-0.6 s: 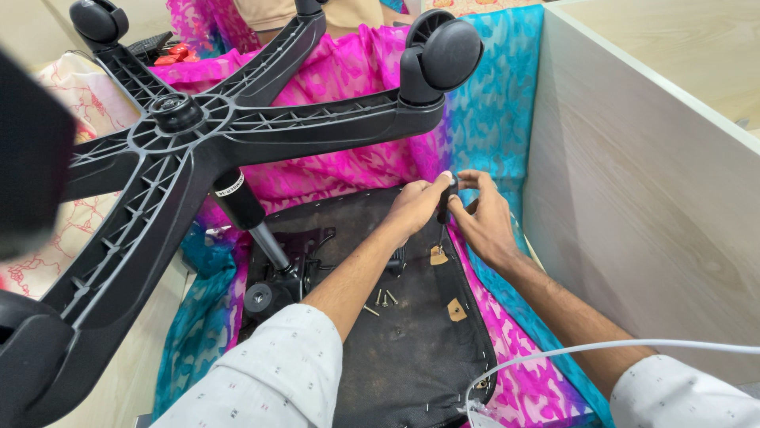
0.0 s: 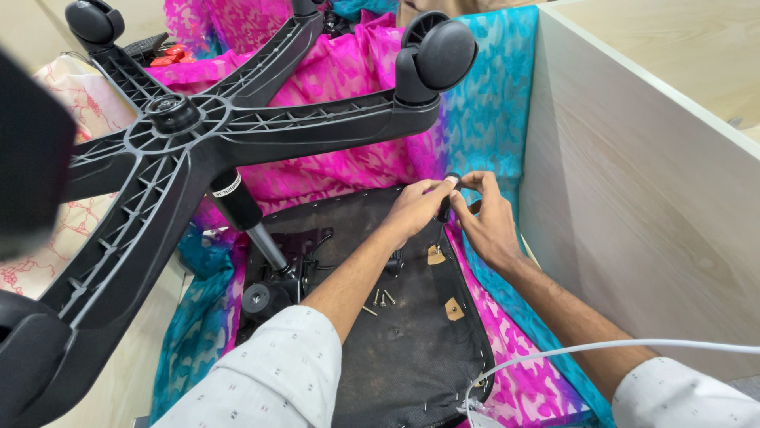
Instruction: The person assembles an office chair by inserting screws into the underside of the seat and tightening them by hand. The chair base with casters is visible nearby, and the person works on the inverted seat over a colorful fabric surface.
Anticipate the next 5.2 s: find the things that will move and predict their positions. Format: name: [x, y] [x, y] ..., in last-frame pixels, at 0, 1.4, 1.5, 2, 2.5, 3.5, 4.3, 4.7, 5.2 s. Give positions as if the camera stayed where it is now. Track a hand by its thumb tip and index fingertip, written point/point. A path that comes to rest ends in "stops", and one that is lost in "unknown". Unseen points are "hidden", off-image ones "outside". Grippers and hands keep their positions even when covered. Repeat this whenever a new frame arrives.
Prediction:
black-handled screwdriver: [444, 210] [451, 209] [452, 210] [446, 209] [443, 210] [439, 210] [431, 232] [425, 243] [418, 242]
left hand: [452, 179]/[451, 197] [460, 191]/[446, 186] [464, 195]/[454, 188] [450, 186]/[440, 186] [453, 181]/[440, 192] [448, 185]/[435, 191] [430, 192]/[421, 187] [430, 207]/[421, 204] [414, 194]/[407, 197]
right hand: [452, 194]/[467, 178] [463, 191]/[465, 174] [466, 191]/[467, 173] [455, 191]/[465, 168] [460, 195]/[455, 168] [453, 192]/[447, 163] [448, 256]/[440, 229] [444, 254]/[445, 248] [432, 248]/[437, 250]

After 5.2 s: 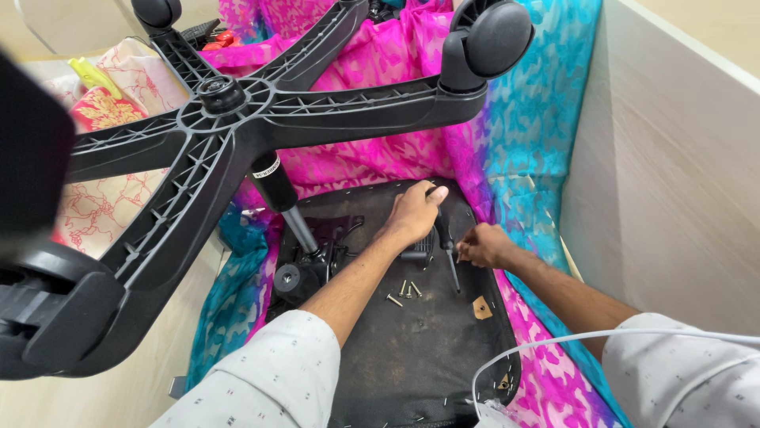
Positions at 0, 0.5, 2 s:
black-handled screwdriver: [445, 238] [419, 238] [457, 302]
silver screw: [460, 253] [426, 268] [426, 268]
left hand: [444, 189]/[436, 192] [418, 178]/[406, 190] [313, 283]/[281, 265]
right hand: [458, 245]/[463, 249] [453, 264]/[451, 252] [444, 323]/[454, 312]

